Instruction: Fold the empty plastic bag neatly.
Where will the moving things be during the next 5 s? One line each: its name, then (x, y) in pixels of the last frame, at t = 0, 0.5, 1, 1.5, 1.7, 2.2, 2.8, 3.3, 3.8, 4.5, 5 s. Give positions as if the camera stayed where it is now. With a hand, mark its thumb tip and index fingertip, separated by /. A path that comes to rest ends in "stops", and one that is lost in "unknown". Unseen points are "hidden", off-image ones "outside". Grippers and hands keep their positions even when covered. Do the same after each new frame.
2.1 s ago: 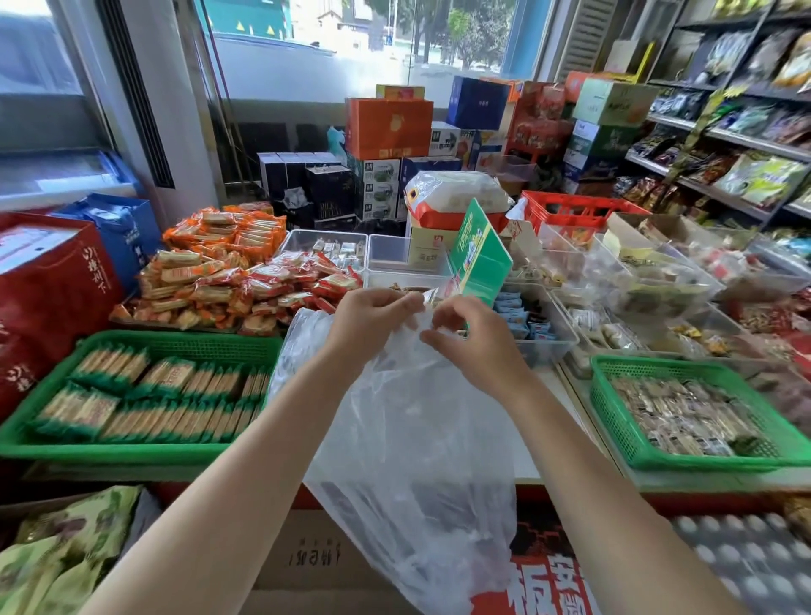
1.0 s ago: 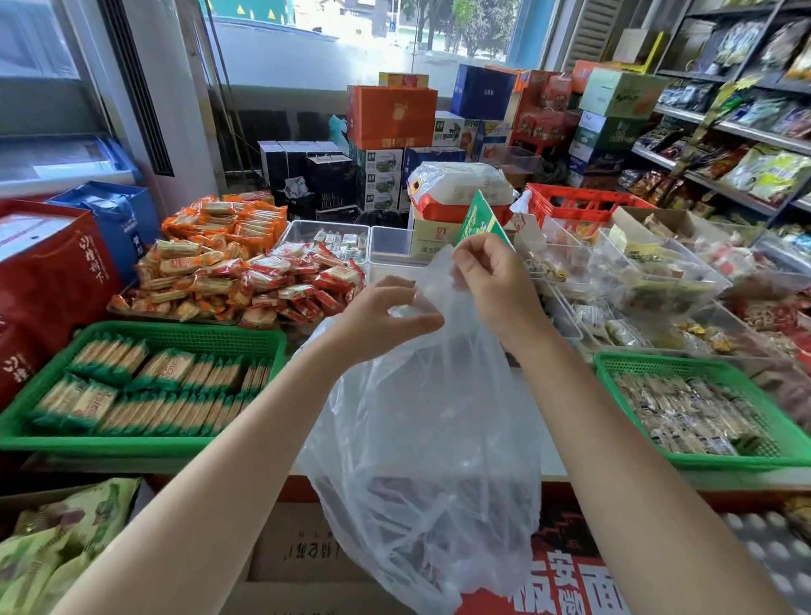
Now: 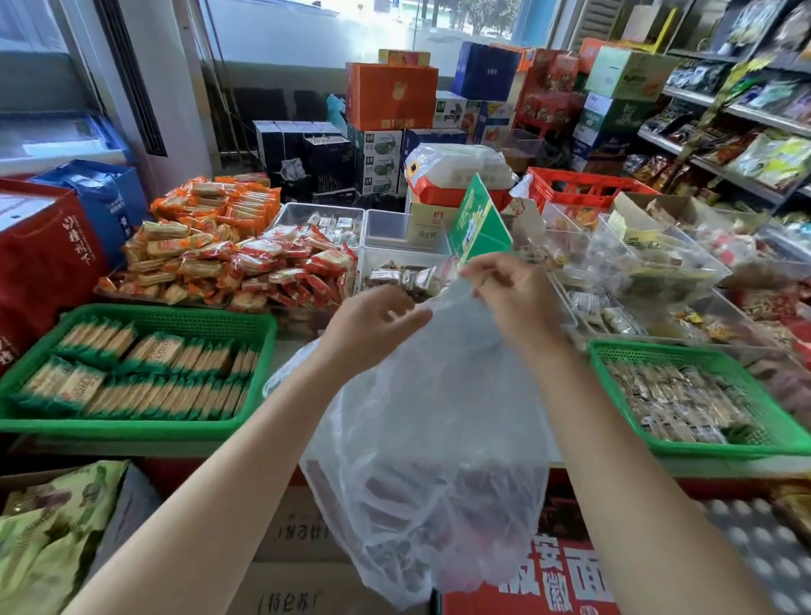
translucent white plastic bag: (424, 437) (509, 449) (576, 457) (573, 454) (564, 453) (548, 456) (553, 456) (504, 427) (529, 438) (522, 442) (514, 452)
left hand: (430, 314)/(414, 314) (525, 313)/(532, 317) (497, 312)/(503, 316) (520, 348)/(519, 347) (540, 372)/(526, 360) (519, 351)/(507, 324) (548, 356)/(537, 348) (497, 303)/(506, 309) (523, 300)/(528, 304) (485, 316)/(485, 327) (489, 330)/(493, 335)
right hand: (471, 269)/(462, 271) (556, 333)/(559, 337) (587, 357)/(592, 361) (533, 360)/(541, 363) (536, 360)/(543, 361) (556, 355)/(564, 356) (567, 348)/(573, 348) (531, 402)/(527, 400) (534, 364)/(527, 369) (542, 328)/(544, 337) (553, 300)/(510, 307)

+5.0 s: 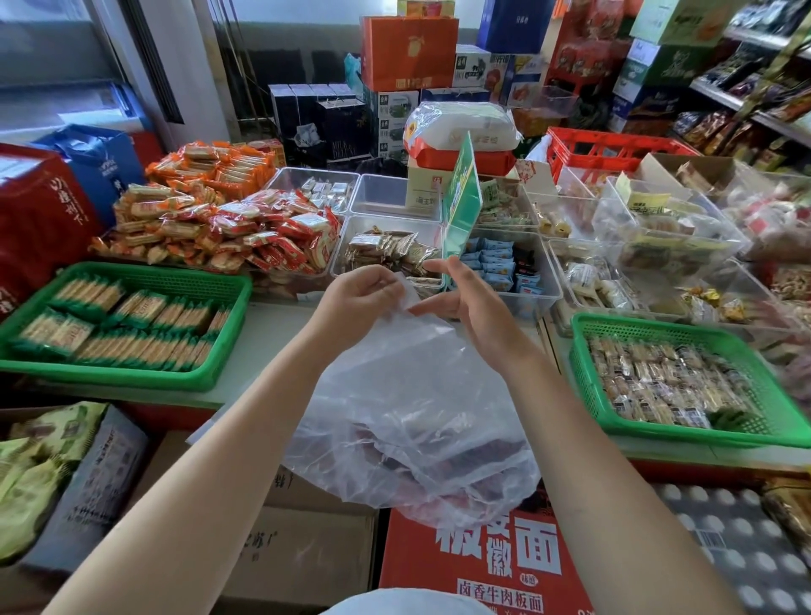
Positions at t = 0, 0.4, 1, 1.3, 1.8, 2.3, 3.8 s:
translucent white plastic bag: (405, 412) (402, 400) (392, 403) (393, 398) (389, 390) (390, 390) (402, 373)
left hand: (395, 289)/(398, 294) (371, 275)/(376, 282) (372, 276)/(372, 285) (338, 266)/(344, 273) (316, 257)/(324, 270) (318, 249)/(325, 258) (340, 240)/(350, 244)
right hand: (451, 257)/(421, 266) (445, 283)/(428, 305) (406, 251)/(379, 310) (436, 257)/(402, 318) (429, 272)/(414, 331) (406, 320)/(413, 334) (463, 340)/(479, 348)

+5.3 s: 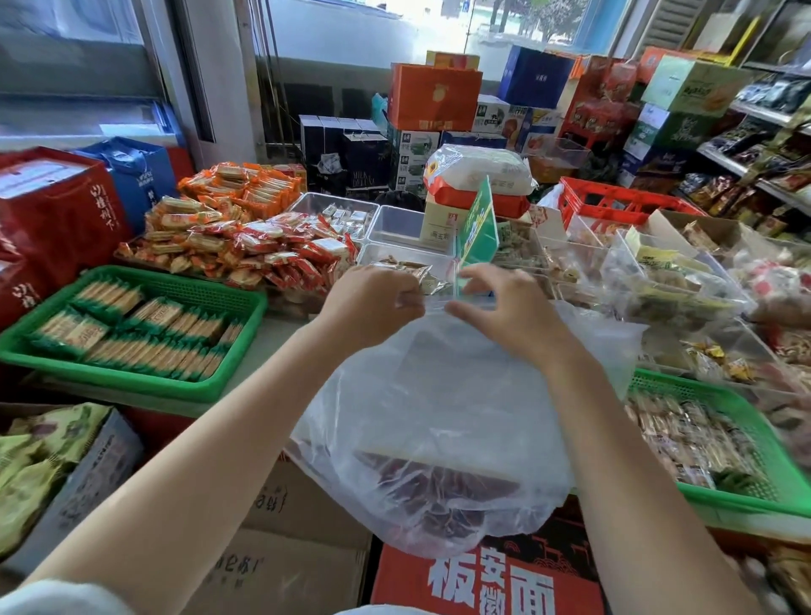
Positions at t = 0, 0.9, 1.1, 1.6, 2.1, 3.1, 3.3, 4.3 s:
translucent white plastic bag: (444, 418) (456, 400) (443, 399) (450, 391) (443, 400) (463, 411) (465, 401) (431, 427)
left hand: (422, 301)/(415, 303) (458, 292)/(457, 288) (475, 284)/(478, 272) (436, 310)/(426, 315) (442, 318)/(442, 285) (470, 321)/(463, 318) (454, 319)/(450, 317) (445, 332)/(440, 336)
right hand: (447, 303)/(458, 280) (480, 247)/(470, 259) (497, 232)/(486, 244) (594, 228)/(578, 237) (566, 239)/(550, 252) (602, 253)/(587, 257) (667, 262)/(646, 270) (494, 338)/(497, 341)

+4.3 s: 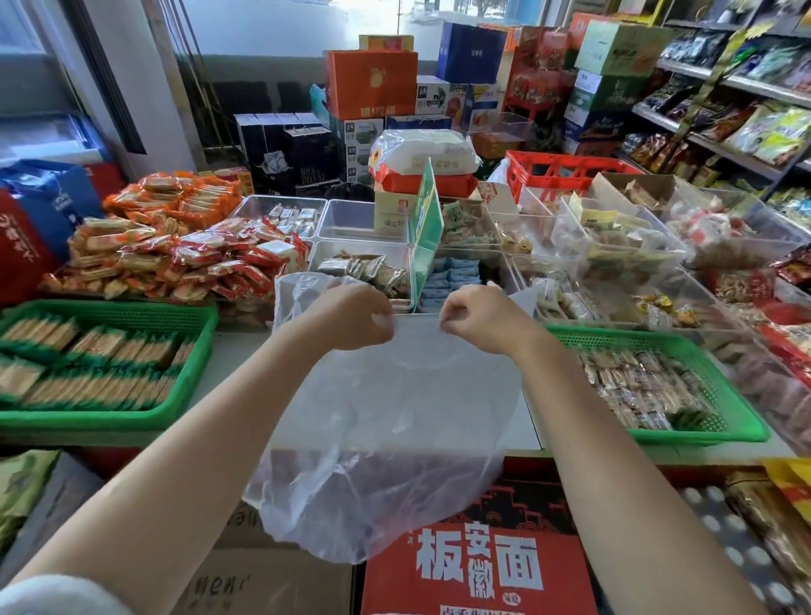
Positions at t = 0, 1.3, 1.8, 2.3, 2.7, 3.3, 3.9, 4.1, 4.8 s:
translucent white plastic bag: (387, 418) (395, 389) (408, 388) (410, 396) (396, 414) (394, 418) (414, 412) (408, 424) (419, 422)
left hand: (389, 321)/(385, 326) (337, 272)/(340, 289) (307, 272)/(319, 294) (311, 311)/(308, 318) (345, 320)/(331, 299) (360, 333)/(335, 325) (385, 339)/(354, 337) (387, 342)/(365, 337) (364, 335)/(332, 339)
right hand: (439, 320)/(442, 323) (441, 300)/(440, 307) (489, 294)/(477, 298) (488, 306)/(477, 303) (400, 337)/(421, 327) (416, 342)/(451, 324) (440, 307)/(473, 314) (420, 332)/(435, 320) (454, 321)/(458, 325)

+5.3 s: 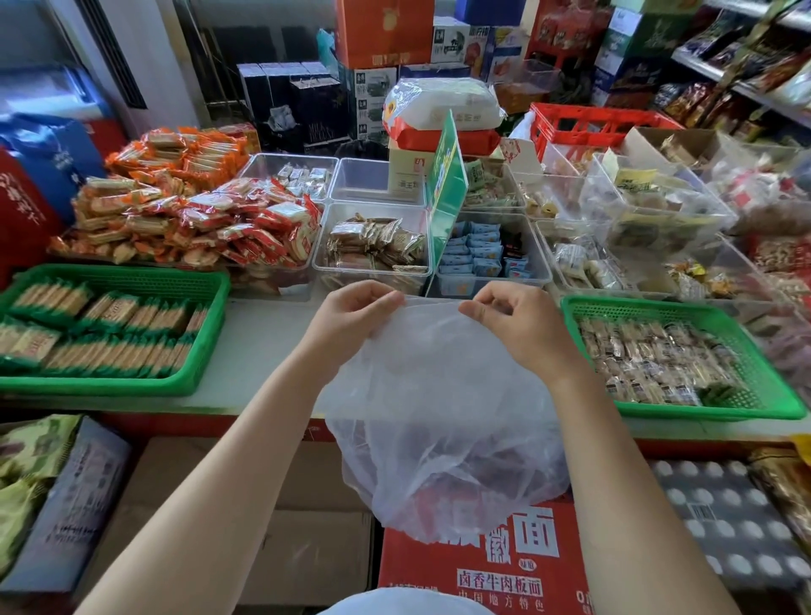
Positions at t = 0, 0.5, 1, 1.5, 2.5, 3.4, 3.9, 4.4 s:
translucent white plastic bag: (444, 412) (448, 423) (458, 417) (454, 411) (460, 401) (454, 385) (453, 391) (452, 397)
left hand: (397, 296)/(401, 305) (392, 276)/(377, 335) (405, 275)/(400, 308) (395, 267)/(400, 280) (417, 285)/(408, 278) (431, 286)/(410, 300) (383, 259)/(415, 277) (413, 296)/(411, 303)
right hand: (461, 302)/(477, 319) (462, 307)/(471, 319) (461, 318)/(468, 319) (478, 305)/(487, 315) (482, 291)/(490, 307) (499, 274)/(502, 295) (493, 275)/(493, 290) (466, 277)/(485, 289)

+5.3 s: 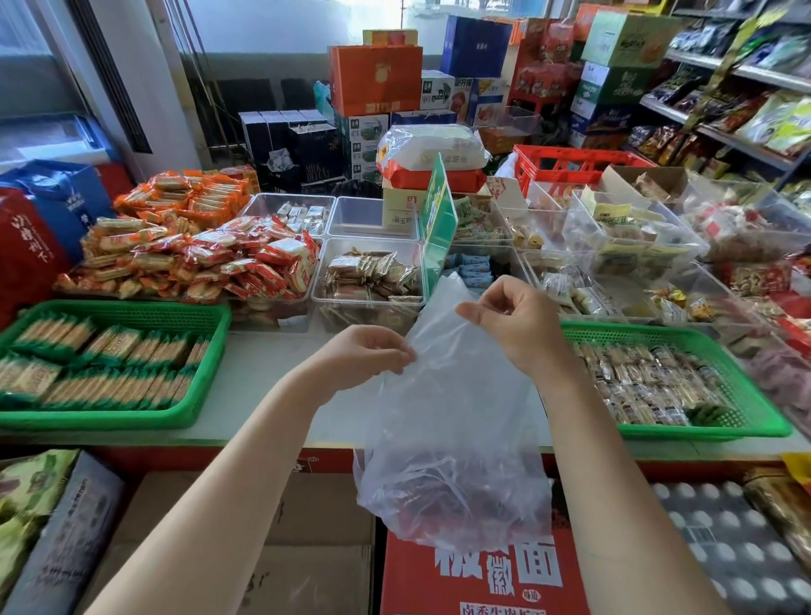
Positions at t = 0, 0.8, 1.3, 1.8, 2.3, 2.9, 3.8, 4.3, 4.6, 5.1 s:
translucent white plastic bag: (454, 425) (444, 434) (443, 425) (421, 417) (389, 419) (415, 425) (379, 390) (398, 367) (388, 349) (387, 372)
left hand: (418, 357)/(418, 355) (426, 295)/(431, 307) (436, 270)/(445, 286) (397, 271)/(402, 273) (290, 287)/(289, 281) (402, 312)/(378, 308) (380, 291)/(359, 294) (327, 263)/(316, 276) (325, 225)/(298, 271) (334, 235)/(293, 278)
right hand: (456, 305)/(482, 314) (453, 307)/(466, 303) (442, 284)/(456, 291) (437, 308)/(437, 288) (409, 343)/(456, 330) (391, 342)/(440, 318) (433, 295)/(461, 286) (437, 241)/(477, 244) (460, 195)/(492, 240) (479, 195)/(511, 249)

